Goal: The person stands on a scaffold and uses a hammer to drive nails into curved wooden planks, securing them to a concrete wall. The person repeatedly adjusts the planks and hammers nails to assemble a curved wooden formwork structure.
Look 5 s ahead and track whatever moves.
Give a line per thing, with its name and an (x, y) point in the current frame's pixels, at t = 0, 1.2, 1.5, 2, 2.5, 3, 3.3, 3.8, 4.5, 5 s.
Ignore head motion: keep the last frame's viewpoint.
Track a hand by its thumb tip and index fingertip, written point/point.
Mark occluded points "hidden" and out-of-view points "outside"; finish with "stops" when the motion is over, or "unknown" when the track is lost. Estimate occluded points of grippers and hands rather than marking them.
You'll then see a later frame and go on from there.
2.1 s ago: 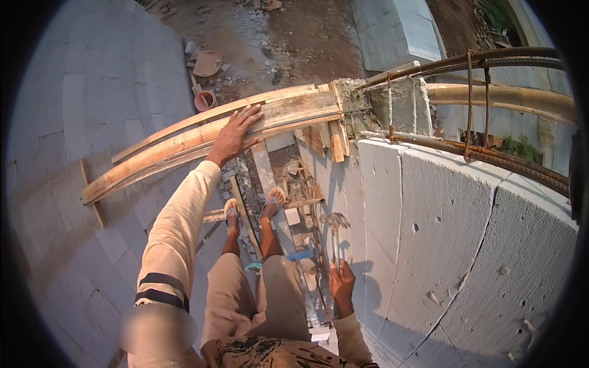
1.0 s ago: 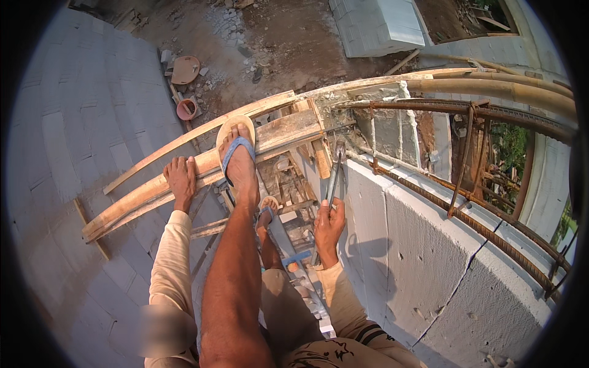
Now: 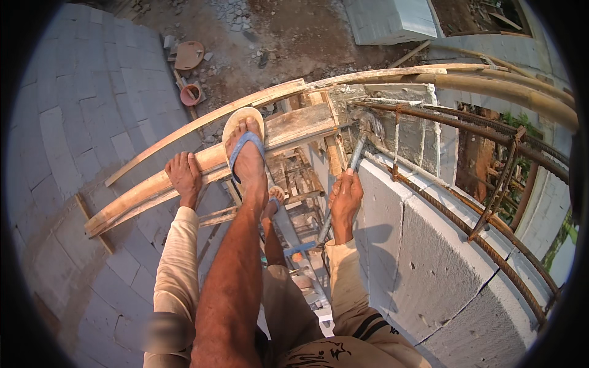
metal-handled claw hammer: (354, 161) (341, 177) (343, 176) (348, 172) (346, 171) (330, 175) (335, 173) (340, 170) (343, 166) (345, 164)
right hand: (351, 168)/(339, 180) (332, 191)/(326, 198) (335, 190)/(328, 197) (339, 185)/(332, 192) (335, 187)/(335, 191) (323, 186)/(333, 185) (326, 185)/(335, 181) (332, 177)/(342, 173) (332, 174)/(342, 170) (336, 174)/(345, 169)

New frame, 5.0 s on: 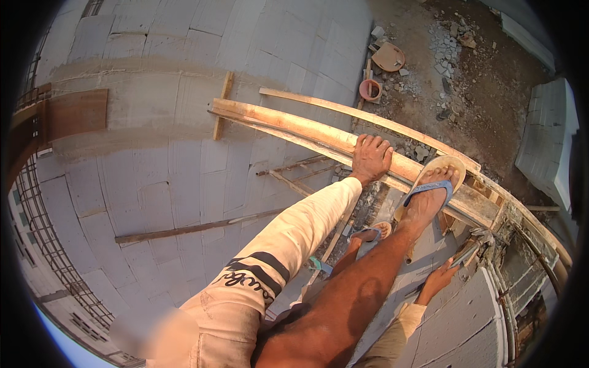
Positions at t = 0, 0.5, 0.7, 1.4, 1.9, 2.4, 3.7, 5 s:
metal-handled claw hammer: (460, 259) (422, 286) (427, 286) (479, 245) (487, 248) (482, 249) (370, 275) (400, 285)
long thin steel rod with hooked end: (377, 171) (377, 171) (377, 171) (377, 171) (377, 171) (377, 171) (410, 180) (423, 182)
left hand: (390, 150)/(387, 146) (388, 145)/(386, 140) (387, 144)/(384, 137) (383, 144)/(379, 140) (383, 145)/(379, 144) (388, 151)/(385, 147) (409, 189)/(417, 180) (437, 198)/(438, 189)
right hand: (450, 260)/(455, 262) (419, 288)/(410, 287) (419, 291)/(414, 287) (474, 247)/(466, 242) (482, 246)/(479, 239) (479, 247)/(480, 247) (362, 284)/(361, 287) (389, 291)/(388, 286)

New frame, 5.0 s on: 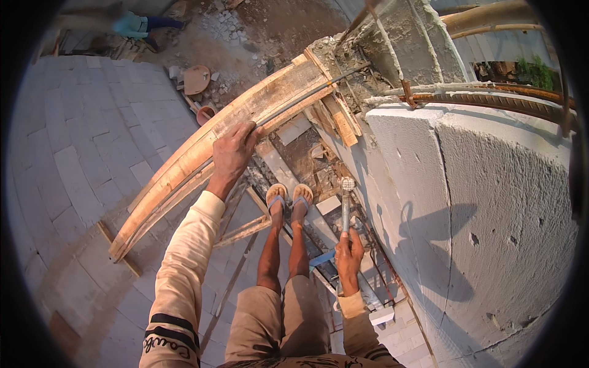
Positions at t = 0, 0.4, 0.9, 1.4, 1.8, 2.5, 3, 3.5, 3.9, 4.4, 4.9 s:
metal-handled claw hammer: (346, 217) (332, 233) (334, 228) (343, 163) (347, 112) (351, 100) (359, 102) (366, 92) (363, 91) (361, 95) (358, 94)
long thin steel rod with hooked end: (237, 138) (236, 139) (232, 146) (223, 153) (223, 154) (230, 153) (245, 148) stops
left hand: (260, 132)/(253, 126) (260, 133)/(254, 126) (284, 116)/(276, 105) (312, 104)/(301, 95) (307, 107)/(298, 103) (307, 115)/(296, 113) (306, 117)/(293, 115) (308, 119)/(291, 116) (309, 116)/(295, 114) (308, 115)/(294, 113) (311, 115)/(303, 114)
right hand: (342, 234)/(340, 230) (332, 246)/(330, 243) (333, 242)/(330, 239) (339, 181)/(329, 188) (344, 119)/(329, 120) (348, 104)/(336, 103) (355, 107)/(343, 105) (360, 100)/(349, 96) (358, 99)/(346, 98) (359, 102)/(346, 101) (353, 104)/(341, 102)

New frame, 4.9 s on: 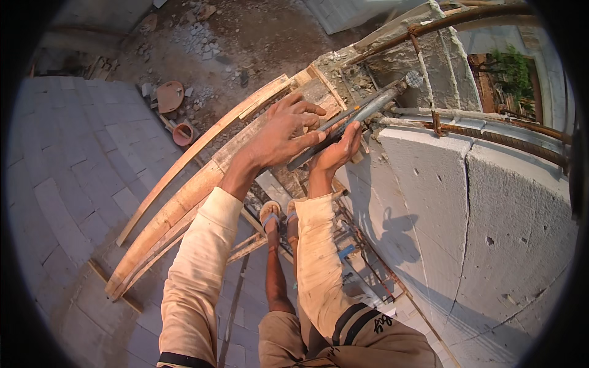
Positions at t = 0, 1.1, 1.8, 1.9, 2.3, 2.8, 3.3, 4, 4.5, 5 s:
metal-handled claw hammer: (365, 111) (352, 119) (361, 112) (360, 111) (362, 111) (360, 114) (355, 115) (361, 114) (357, 113) (347, 114)
long thin steel rod with hooked end: (248, 179) (236, 178) (240, 176) (240, 175) (243, 173) (240, 174) (238, 173) (236, 174) (235, 175) (235, 180)
left hand: (323, 138)/(310, 135) (317, 131)/(312, 129) (315, 131)/(316, 114) (315, 129)/(315, 113) (316, 135)/(313, 129) (317, 138)/(306, 135) (316, 135)/(310, 131) (313, 132)/(306, 127) stops
right hand: (361, 123)/(347, 120) (340, 143)/(303, 145) (348, 128)/(326, 128) (347, 126)/(324, 126) (348, 129)/(321, 129) (347, 132)/(324, 132) (346, 132)/(321, 134) (348, 133)/(333, 129) (346, 132)/(324, 136) (340, 131)/(316, 123)

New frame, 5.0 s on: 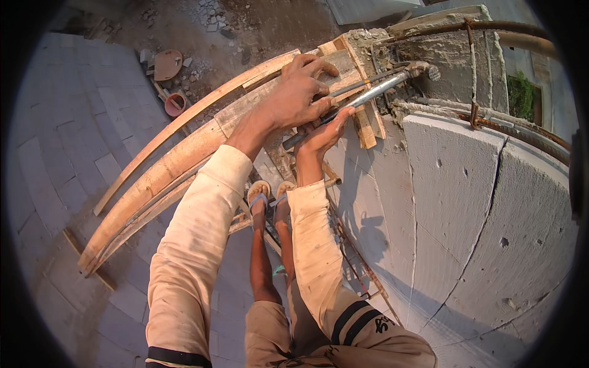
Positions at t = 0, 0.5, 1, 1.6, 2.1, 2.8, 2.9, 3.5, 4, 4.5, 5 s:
right hand: (357, 112)/(330, 100) (354, 109)/(331, 96) (360, 110)/(340, 91) (358, 108)/(337, 87) (359, 109)/(339, 91) (358, 108)/(331, 96) (359, 115)/(328, 109) (360, 111)/(333, 100) (363, 111)/(332, 104) (363, 109)/(331, 111) (356, 106)/(327, 112)

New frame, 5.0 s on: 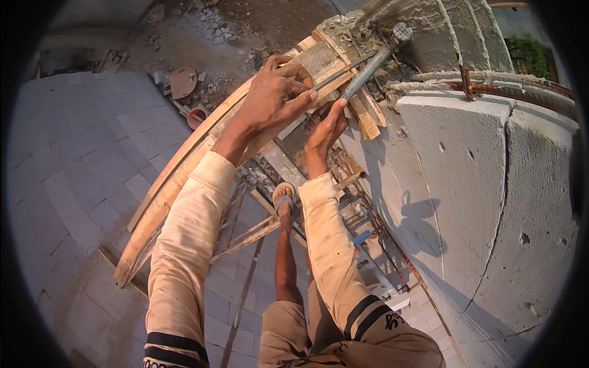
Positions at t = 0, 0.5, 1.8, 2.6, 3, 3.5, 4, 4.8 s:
metal-handled claw hammer: (358, 82) (369, 153) (355, 219) (359, 216) (360, 216) (360, 216) (358, 222) hidden
long thin steel rod with hooked end: (228, 154) (207, 178) (217, 170) (223, 162) (224, 161) (225, 160) (200, 183) (200, 183)
left hand: (315, 99)/(302, 95) (307, 115)/(291, 97) (277, 132)/(262, 126) (272, 130)/(260, 120) (270, 131)/(259, 124) (276, 135)/(261, 121) (251, 158)/(229, 128) (193, 185)/(165, 163)
right hand: (351, 97)/(325, 108) (366, 169)/(350, 178) (358, 237)/(354, 253) (363, 236)/(361, 253) (365, 236)/(361, 253) (365, 236)/(362, 253) (365, 238)/(365, 248) (325, 242)/(327, 244)

